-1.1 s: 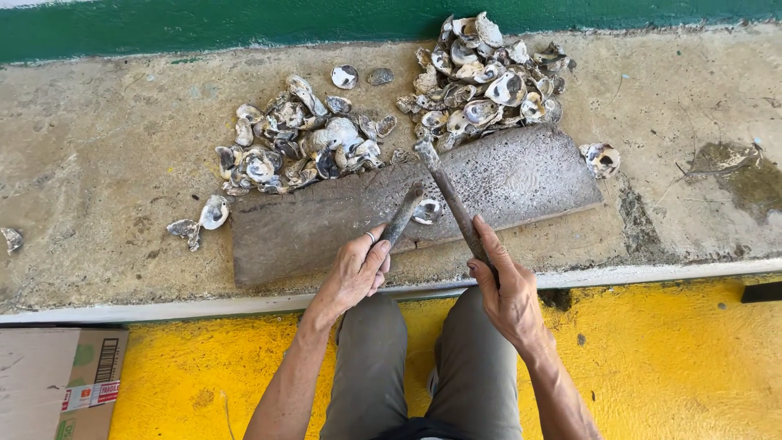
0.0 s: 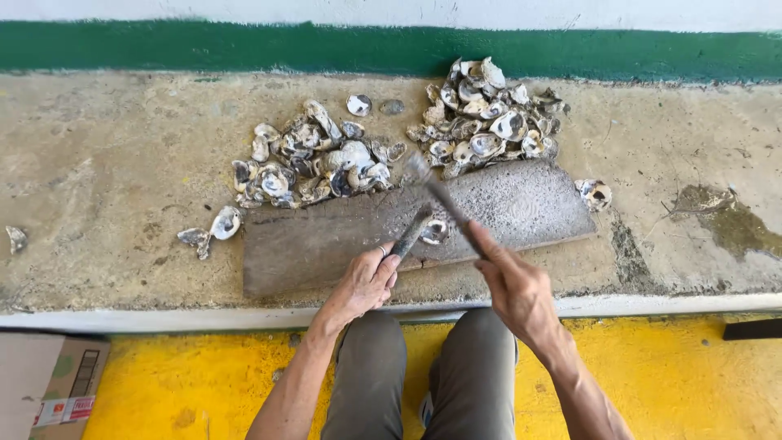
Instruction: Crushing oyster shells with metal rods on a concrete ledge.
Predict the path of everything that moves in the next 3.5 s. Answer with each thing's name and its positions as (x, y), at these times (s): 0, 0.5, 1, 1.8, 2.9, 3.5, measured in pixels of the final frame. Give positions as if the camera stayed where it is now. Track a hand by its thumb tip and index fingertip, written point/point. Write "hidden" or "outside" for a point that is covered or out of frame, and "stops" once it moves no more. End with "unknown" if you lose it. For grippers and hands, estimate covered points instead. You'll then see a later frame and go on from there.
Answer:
long metal hammer rod: (448, 205) (483, 180) (446, 214) (450, 202) (480, 180) (453, 191)
right hand: (472, 268)/(470, 229) (498, 251)/(502, 212) (472, 262)/(467, 225) (484, 249)/(487, 218) (499, 250)/(506, 212) (481, 259)/(481, 223)

